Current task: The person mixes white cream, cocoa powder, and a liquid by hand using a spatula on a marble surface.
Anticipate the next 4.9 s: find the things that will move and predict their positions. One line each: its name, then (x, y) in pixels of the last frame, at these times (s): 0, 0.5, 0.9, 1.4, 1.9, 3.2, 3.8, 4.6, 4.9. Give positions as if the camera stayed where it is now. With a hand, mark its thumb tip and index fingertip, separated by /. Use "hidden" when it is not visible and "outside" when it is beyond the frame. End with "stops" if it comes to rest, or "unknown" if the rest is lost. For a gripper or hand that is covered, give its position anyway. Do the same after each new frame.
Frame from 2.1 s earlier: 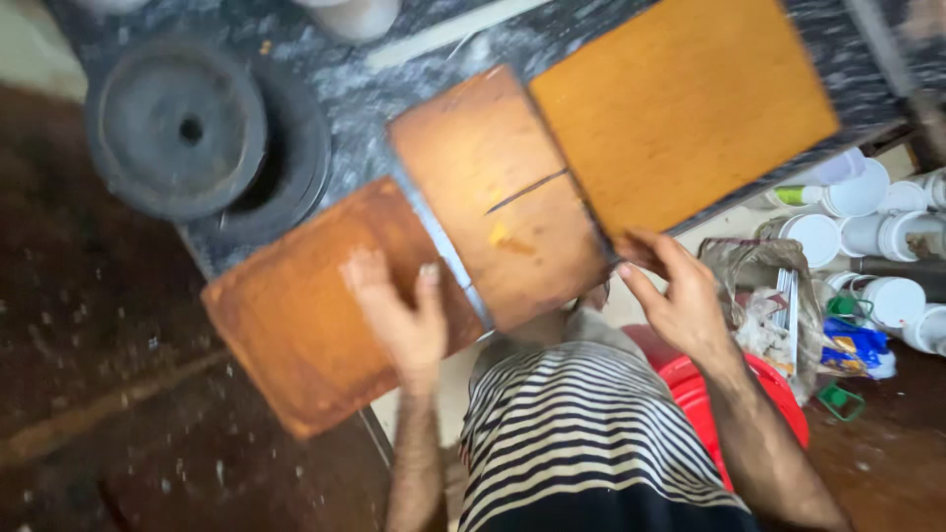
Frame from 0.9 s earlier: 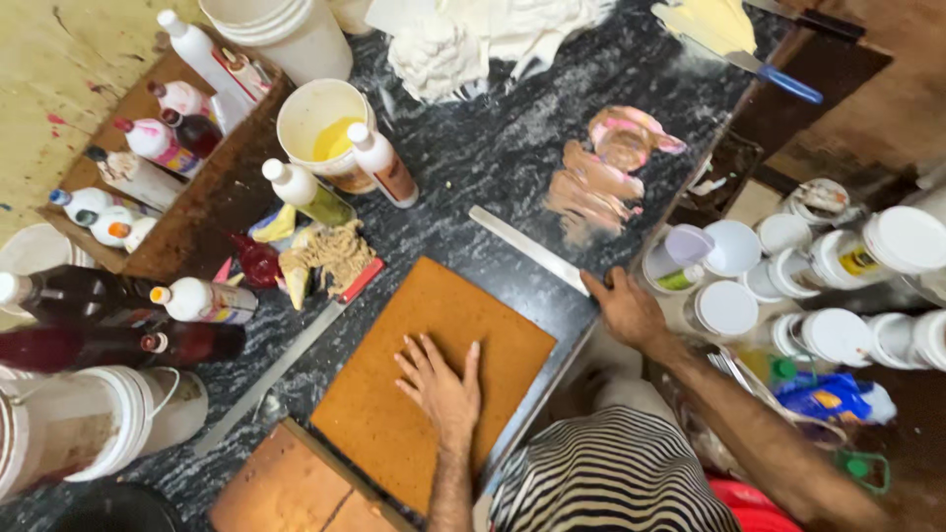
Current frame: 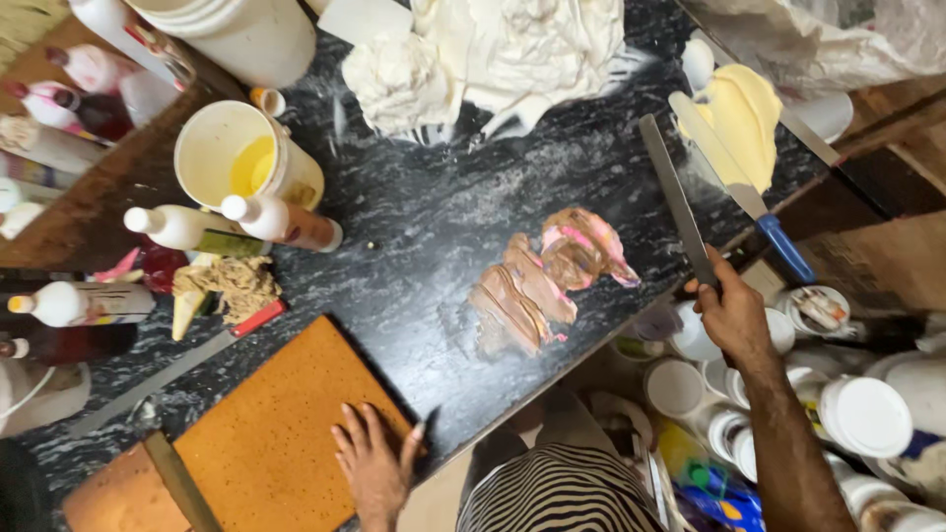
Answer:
long metal spatula with brown handle: (686, 225) (619, 110) (593, 110) (607, 295) (646, 267) (613, 129) (642, 227) (576, 98) (592, 145)
left hand: (420, 432)/(363, 406) (473, 452)/(416, 377) (472, 448)/(421, 382) (468, 441)/(421, 378) (460, 426)/(423, 370) (461, 445)/(415, 379) (457, 430)/(415, 376) (476, 435)/(425, 370) (469, 431)/(425, 367)
right hand: (704, 287)/(708, 248) (632, 140)/(634, 114) (590, 138)/(582, 120) (628, 337)/(617, 301) (657, 302)/(654, 268) (625, 168)/(621, 128) (666, 277)/(661, 238) (572, 112)/(570, 87) (608, 187)/(610, 148)

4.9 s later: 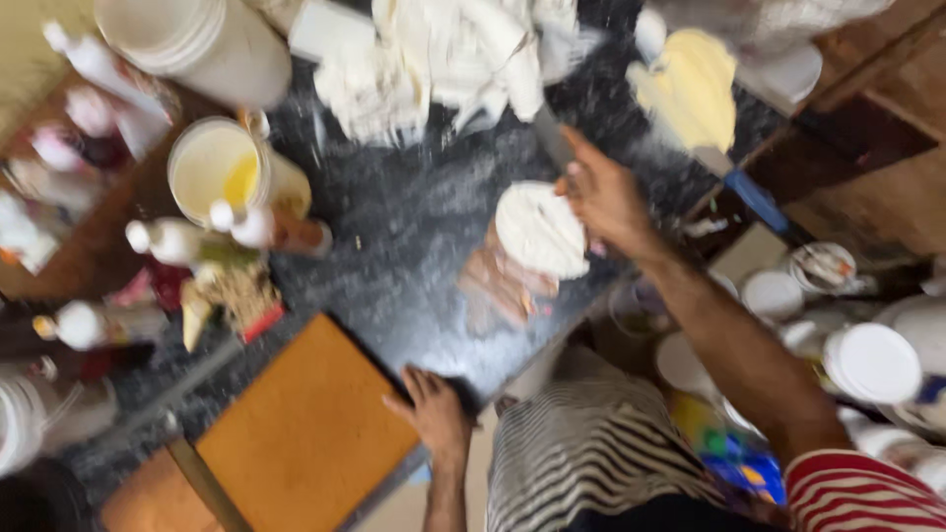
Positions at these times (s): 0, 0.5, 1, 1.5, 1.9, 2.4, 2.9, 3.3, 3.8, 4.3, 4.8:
long metal spatula with brown handle: (548, 133) (575, 264) (537, 97) (550, 109) (548, 255) (614, 168) (523, 100) (540, 73) (580, 250) (598, 239) (630, 118)
left hand: (475, 429)/(424, 371) (441, 406)/(410, 374) (472, 428)/(417, 368) (476, 431)/(419, 371) (436, 390)/(415, 368) (447, 406)/(413, 371) (474, 424)/(419, 367) (478, 427)/(421, 369) (442, 385)/(421, 363) (442, 389)/(421, 368) (466, 420)/(423, 374)
right hand: (570, 172)/(567, 134) (605, 299)/(593, 265) (546, 132)/(543, 108) (549, 136)/(558, 100) (597, 294)/(575, 261) (630, 204)/(624, 166) (541, 138)/(537, 116) (541, 104)/(543, 68) (625, 295)/(606, 263) (626, 289)/(616, 249) (659, 167)/(652, 132)

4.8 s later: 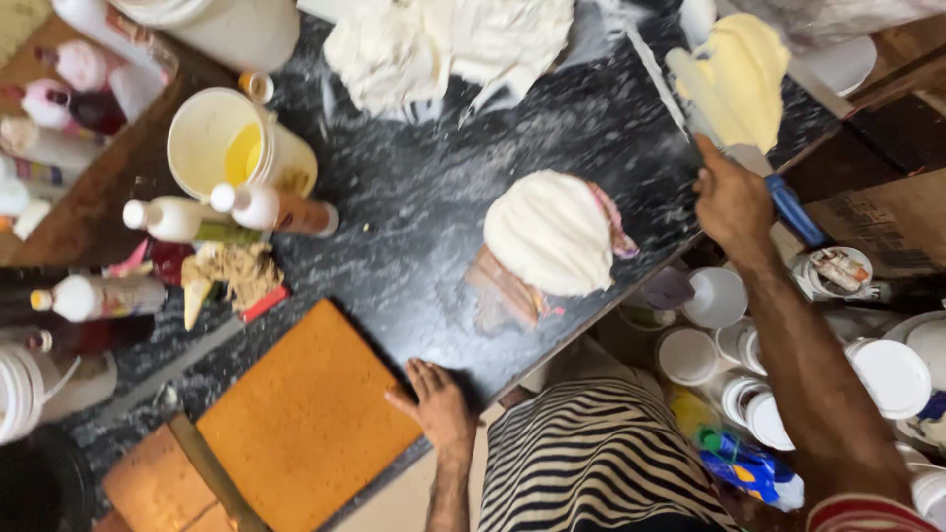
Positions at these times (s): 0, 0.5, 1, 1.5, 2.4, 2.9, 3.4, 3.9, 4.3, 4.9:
long metal spatula with brown handle: (677, 115) outside (614, 70) (610, 256) (619, 266) (583, 276) (668, 251) (506, 328) (610, 234) (585, 273)
left hand: (467, 414)/(426, 364) (485, 427)/(432, 363) (484, 427)/(429, 360) (449, 378)/(429, 354) (450, 375)/(429, 351) (447, 375)/(427, 351) (448, 379)/(429, 353) (477, 411)/(424, 350) (479, 403)/(427, 344) (473, 393)/(425, 343)
right hand: (701, 172)/(699, 133) (697, 24)/outside (630, 100)/(617, 84) (639, 295)/(628, 262) (647, 312)/(611, 276) (632, 322)/(608, 284) (677, 298)/(682, 266) (521, 350)/(514, 322) (633, 294)/(631, 256) (633, 319)/(597, 280)

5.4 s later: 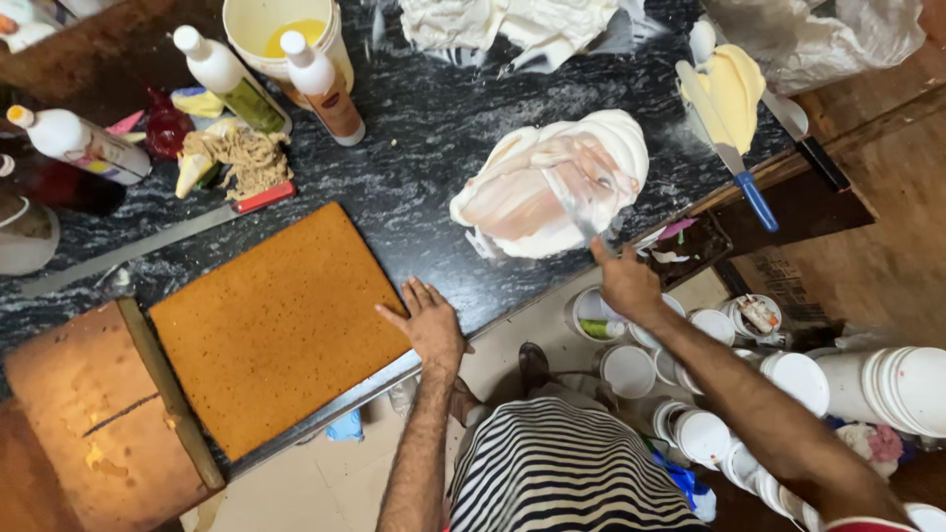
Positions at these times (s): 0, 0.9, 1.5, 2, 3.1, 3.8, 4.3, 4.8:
long metal spatula with brown handle: (584, 226) (567, 225) (647, 208) (613, 209) (696, 194) (521, 256) (650, 201) (534, 267)
left hand: (462, 351)/(424, 287) (458, 357)/(416, 288) (462, 351)/(423, 287) (448, 333)/(419, 288) (438, 324)/(422, 295) (457, 352)/(419, 285) stops
right hand: (605, 274)/(587, 239) (608, 251)/(611, 230) (655, 249)/(643, 223) (611, 253)/(603, 233) (710, 226)/(715, 209) (542, 275)/(532, 251) (676, 260)/(670, 226) (554, 306)/(554, 272)

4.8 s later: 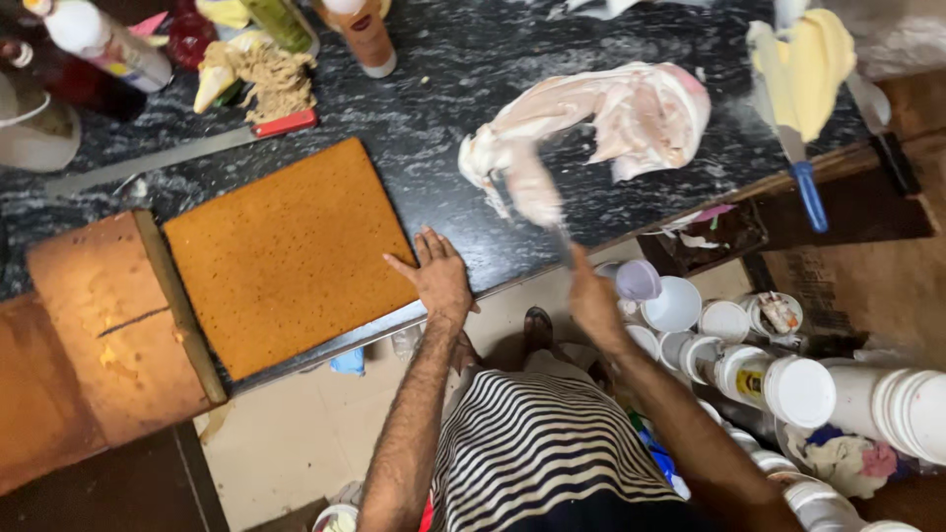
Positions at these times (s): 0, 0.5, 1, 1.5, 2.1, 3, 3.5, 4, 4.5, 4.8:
long metal spatula with brown handle: (560, 232) (657, 162) (622, 174) (553, 223) (703, 190) (603, 248) (514, 228) (552, 259) (756, 176) (559, 236)
right hand: (575, 275)/(580, 240) (662, 217)/(662, 182) (629, 198)/(630, 177) (577, 253)/(570, 226) (700, 243)/(707, 215) (614, 284)/(602, 270) (532, 277)/(531, 251) (581, 297)/(568, 306) (752, 225)/(766, 200) (579, 300)/(588, 267)

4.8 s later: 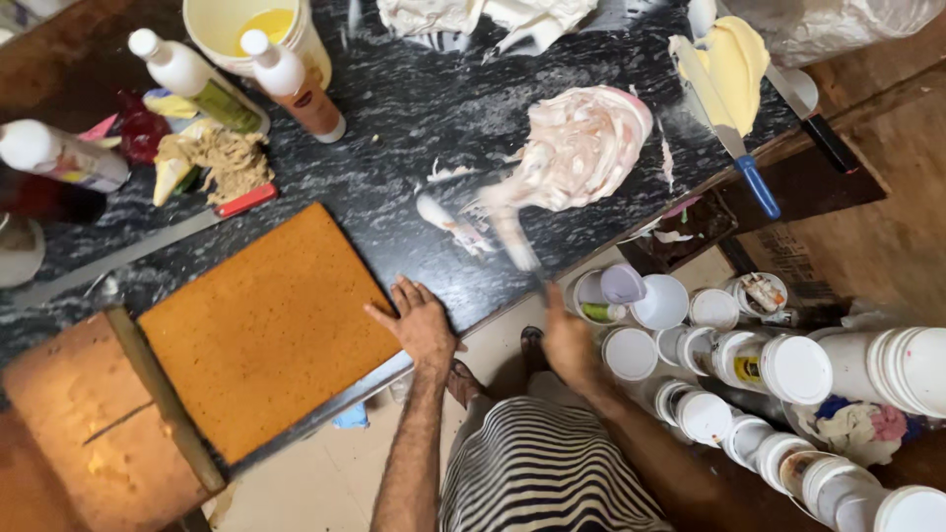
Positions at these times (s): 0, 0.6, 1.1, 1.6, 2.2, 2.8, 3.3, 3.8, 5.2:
long metal spatula with brown handle: (526, 259) (606, 217) (486, 276) (528, 262) (717, 90) outside (662, 167) (611, 218) (676, 173)
left hand: (446, 334)/(411, 281) (459, 344)/(413, 276) (458, 352)/(410, 283) (454, 352)/(414, 292) (472, 364)/(425, 294) (475, 370)/(427, 301) (460, 362)/(423, 301) (446, 332)/(423, 297) (446, 358)/(412, 306)
right hand: (556, 317)/(559, 283) (616, 258)/(613, 229) (518, 308)/(512, 292) (568, 301)/(560, 299) (716, 132)/(721, 104) outside (684, 213)/(676, 180) (639, 255)/(632, 231) (671, 224)/(688, 195)

